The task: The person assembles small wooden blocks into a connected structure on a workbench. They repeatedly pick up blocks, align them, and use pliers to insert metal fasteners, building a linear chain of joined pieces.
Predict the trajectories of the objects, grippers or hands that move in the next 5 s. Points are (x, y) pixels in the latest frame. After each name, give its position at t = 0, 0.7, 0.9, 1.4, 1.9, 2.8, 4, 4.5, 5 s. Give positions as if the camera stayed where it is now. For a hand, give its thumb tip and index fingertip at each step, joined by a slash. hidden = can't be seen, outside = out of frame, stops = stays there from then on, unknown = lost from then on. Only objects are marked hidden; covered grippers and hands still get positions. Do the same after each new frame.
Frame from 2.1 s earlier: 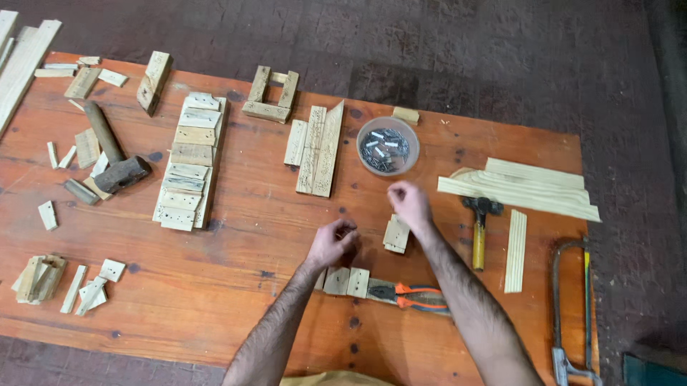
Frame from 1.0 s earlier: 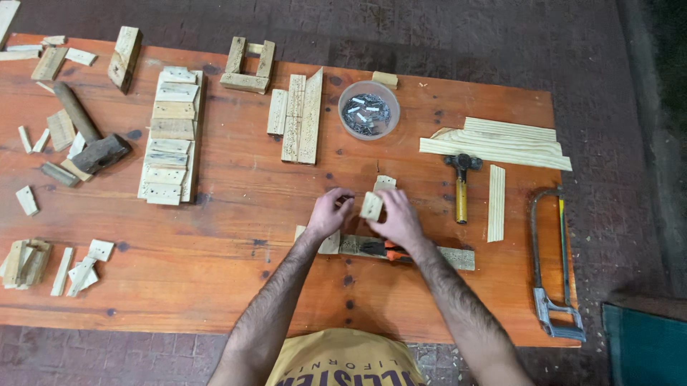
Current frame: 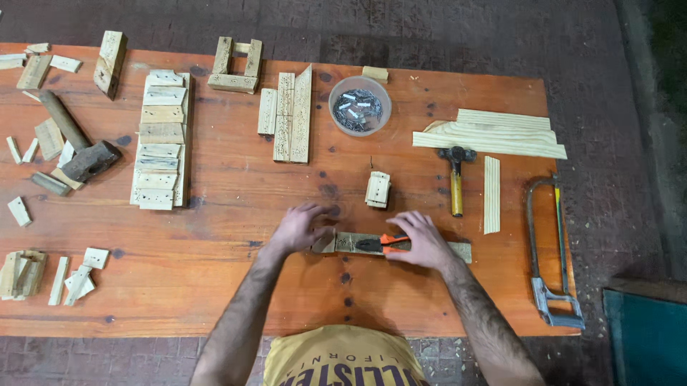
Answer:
orange-handled pliers: (386, 244) (384, 255) (390, 254) (385, 253) (380, 251) (373, 251) (378, 250) (402, 230) (394, 224)
long weathered wooden plank: (376, 246) (376, 246) (369, 295) (420, 281) (417, 259) stops
small pale wooden block: (325, 242) (324, 242) (329, 244) (359, 249) (359, 249) (357, 250) (357, 252) (360, 246) (360, 246)
small tan wooden block: (303, 238) (307, 243) (311, 246) (336, 250) (340, 252) hidden hidden (345, 247) hidden
left hand: (326, 230)/(330, 213) (320, 264)/(318, 228) (323, 264)/(325, 231) (344, 268)/(341, 235) (355, 271)/(352, 232) (361, 267)/(361, 235) (362, 264)/(358, 240) (353, 250)/(352, 236) (354, 237)/(353, 235)
right hand: (386, 258)/(388, 224) (400, 265)/(397, 241) (404, 267)/(401, 241) (394, 260)/(396, 243) (398, 267)/(392, 239) (389, 268)/(385, 238) (396, 270)/(385, 241) (415, 249)/(409, 224) (401, 241)/(397, 215)

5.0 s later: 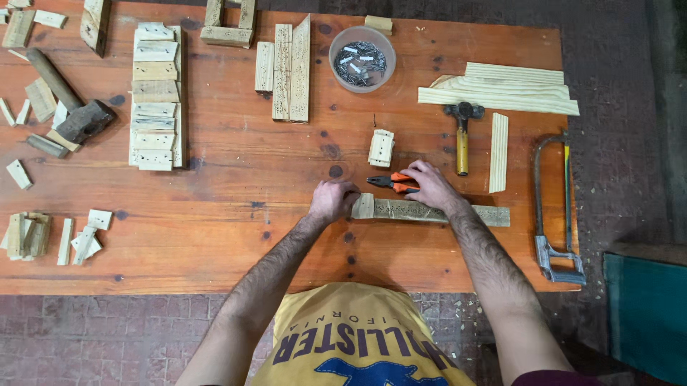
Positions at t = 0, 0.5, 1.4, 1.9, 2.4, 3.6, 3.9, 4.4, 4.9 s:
small pale wooden block: (363, 206) (363, 206) (363, 206) (363, 206) (363, 206) (380, 163) (382, 148) stops
left hand: (357, 195)/(356, 193) (361, 181)/(361, 175) (353, 150)/(352, 146) (347, 155)/(346, 151) (353, 166)/(351, 161) (344, 217)/(345, 187) stops
right hand: (406, 199)/(401, 173) (398, 183)/(396, 169) (366, 139)/(366, 134) (364, 88)/(366, 84) (366, 154)/(365, 147) (378, 183)/(383, 150) (382, 164)/(386, 133) (382, 163)/(389, 127) (404, 184)/(404, 170)

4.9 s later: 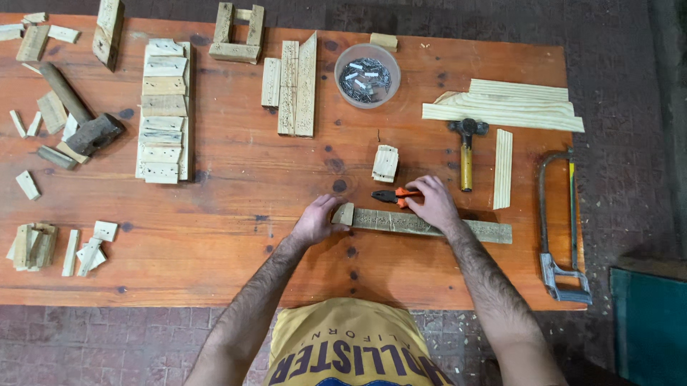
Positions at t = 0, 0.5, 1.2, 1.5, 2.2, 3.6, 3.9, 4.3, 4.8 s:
orange-handled pliers: (401, 197) (404, 196) (371, 218) (360, 216) (355, 215) (369, 214) (386, 205) (406, 194) (405, 195)
left hand: (348, 232)/(346, 201) (349, 233)/(346, 204) (349, 234)/(346, 202) (349, 233)/(344, 202) (350, 231)/(346, 202) (348, 210)/(341, 209) (346, 201)/(344, 199) (345, 197)/(346, 191) (357, 185)/(358, 181)
right hand: (407, 202)/(408, 187) (412, 208)/(410, 186) (386, 235)/(383, 213) (374, 235)/(368, 205) (373, 230)/(368, 209) (377, 235)/(373, 228) (394, 227)/(387, 201) (413, 209)/(408, 185) (407, 195)/(408, 179)

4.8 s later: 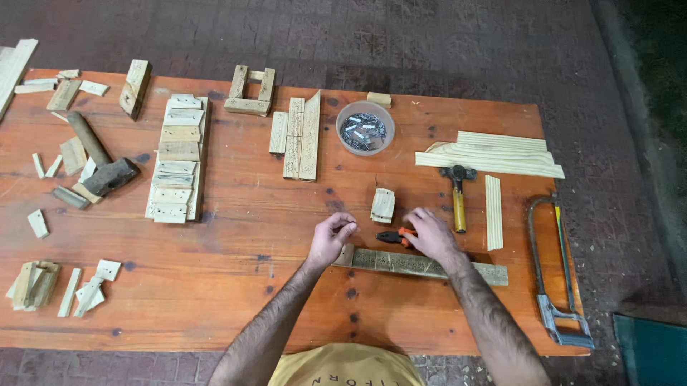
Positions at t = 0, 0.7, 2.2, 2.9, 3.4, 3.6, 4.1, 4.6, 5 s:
small tan wooden block: (345, 255) (345, 255) (359, 214) (384, 199) (375, 197) (371, 194) (309, 199) (214, 231) (159, 258)
stack of small wooden blocks: (383, 207) (383, 207) (383, 207) (383, 204) (377, 202) (373, 199) (311, 204) (211, 238) (156, 266)
left hand: (357, 226)/(358, 223) (342, 210)/(340, 198) (357, 228)/(356, 200) (380, 203)/(365, 187) (378, 202)/(373, 199) (377, 198)/(365, 197) (312, 200)/(314, 197) (202, 233)/(209, 225) (144, 261)/(146, 249)
right hand: (404, 237)/(405, 222) (354, 193)/(354, 194) (389, 237)/(390, 230) (388, 200)/(393, 203) (382, 192)/(382, 201) (375, 188)/(377, 197) (309, 203)/(322, 193) (182, 241)/(212, 229) (137, 269)/(155, 265)

